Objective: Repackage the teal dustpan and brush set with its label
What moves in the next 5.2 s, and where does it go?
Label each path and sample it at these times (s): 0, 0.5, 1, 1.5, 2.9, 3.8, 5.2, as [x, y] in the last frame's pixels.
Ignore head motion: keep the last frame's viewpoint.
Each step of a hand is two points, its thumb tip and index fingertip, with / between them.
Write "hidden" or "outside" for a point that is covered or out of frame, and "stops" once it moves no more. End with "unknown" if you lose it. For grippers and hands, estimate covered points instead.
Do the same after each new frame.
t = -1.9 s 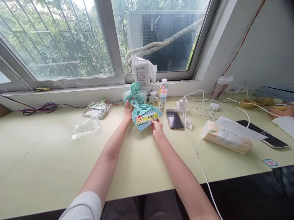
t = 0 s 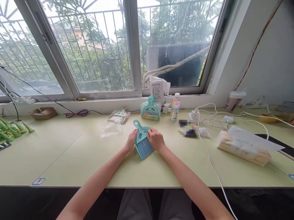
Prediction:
teal dustpan: [144, 141] [150, 147] [149, 146] [147, 139] [150, 137] [154, 139] [156, 138]
teal hand brush: [142, 140] [148, 143] [147, 144] [163, 132] [154, 136] [153, 138] [155, 137]
left hand: [139, 130]/[140, 133] [145, 134]/[147, 137] [144, 134]/[145, 138] [139, 132]/[140, 136] [138, 131]/[137, 130] [141, 138]/[142, 129] [142, 139]/[146, 139]
right hand: [148, 134]/[148, 135] [153, 128]/[151, 138] [148, 133]/[151, 139] [164, 121]/[159, 129] [151, 137]/[152, 137] stops

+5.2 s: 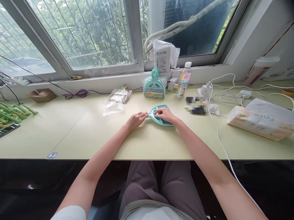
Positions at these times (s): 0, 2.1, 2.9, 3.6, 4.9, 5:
teal dustpan: [160, 116] [149, 112] [143, 109] [142, 109] [139, 108] [140, 108]
teal hand brush: [158, 115] [148, 109] [142, 108] [141, 108] [139, 107] [139, 107]
yellow printed label card: [196, 105] [196, 105] [196, 104] [193, 105] [164, 108] [164, 108]
right hand: [154, 117]/[154, 115] [144, 121]/[142, 111] [175, 107]/[179, 102] [172, 109]/[174, 107] [169, 112]/[171, 106] [170, 112]/[171, 106]

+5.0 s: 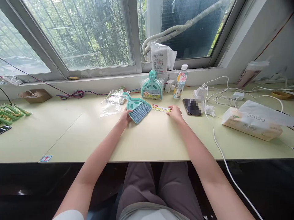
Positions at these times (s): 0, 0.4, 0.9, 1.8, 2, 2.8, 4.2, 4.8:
teal dustpan: [137, 109] [137, 109] [141, 110] [141, 107] [143, 108] [149, 107] [147, 111] [151, 107]
teal hand brush: [137, 108] [137, 108] [140, 107] [140, 105] [142, 106] [148, 105] [145, 109] [149, 106]
yellow printed label card: [161, 109] [163, 104] [147, 113] [145, 110] [147, 111] [152, 111] [150, 112] [153, 110]
clear plastic bag: [111, 109] [111, 109] [111, 109] [111, 109] [111, 109] [122, 105] [126, 115] [130, 101]
left hand: [133, 111]/[132, 106] [133, 111]/[132, 106] [139, 112]/[137, 106] [140, 113]/[137, 105] [141, 114]/[138, 105] [124, 110]/[121, 101] [128, 115]/[132, 105] [128, 114]/[134, 103]
right hand: [167, 113]/[168, 108] [171, 105]/[171, 102] [156, 110]/[156, 109] [150, 110]/[154, 105] [147, 114]/[148, 111] [153, 112]/[155, 109] [152, 113]/[152, 110] [154, 111]/[155, 109]

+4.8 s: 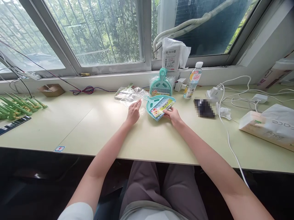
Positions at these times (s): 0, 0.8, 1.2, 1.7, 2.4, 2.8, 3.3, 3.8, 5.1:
teal dustpan: [159, 106] [155, 102] [155, 100] [156, 99] [157, 99] [157, 100] [156, 99] [159, 99] [157, 100]
teal hand brush: [158, 104] [153, 99] [154, 99] [155, 97] [156, 97] [156, 98] [155, 97] [158, 97] [155, 99]
clear plastic bag: [139, 98] [144, 88] [145, 91] [153, 93] [156, 93] [157, 94] [155, 95] [160, 96] [157, 98]
left hand: [136, 111]/[143, 100] [137, 100]/[136, 98] [147, 106]/[150, 105] [150, 109]/[155, 107] [155, 112]/[155, 107] [156, 112]/[154, 106] [149, 109]/[151, 107] [159, 114]/[159, 109] [154, 111]/[158, 107]

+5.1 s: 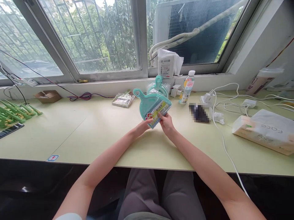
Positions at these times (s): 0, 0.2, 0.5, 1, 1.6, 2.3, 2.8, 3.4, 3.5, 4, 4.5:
teal hand brush: [152, 105] [153, 105] [154, 106] [153, 105] [152, 107] [148, 106] [148, 108] [151, 111] [151, 110] [154, 110] [155, 105]
yellow printed label card: [157, 112] [157, 112] [158, 112] [157, 112] [157, 113] [153, 110] [151, 114] [154, 118] [154, 117] [157, 117] [156, 113]
clear plastic bag: [153, 106] [154, 106] [155, 107] [155, 108] [154, 110] [151, 111] [149, 112] [152, 114] [152, 114] [155, 113] [155, 108]
left hand: [151, 117]/[155, 113] [155, 122]/[159, 116] [156, 120]/[156, 115] [154, 119]/[155, 113] [155, 121]/[156, 118] [145, 116]/[149, 115] [141, 117]/[144, 115] [145, 123]/[151, 123] [146, 125]/[152, 124] [148, 120]/[152, 119] [148, 118]/[138, 106]
right hand: [159, 112]/[160, 110] [159, 112]/[160, 110] [160, 112]/[161, 111] [159, 112]/[161, 110] [159, 112]/[160, 110] [170, 105]/[167, 107] [164, 112]/[163, 104] [166, 110]/[165, 110] [165, 110]/[165, 110] [167, 111]/[165, 109] [167, 110]/[168, 106]

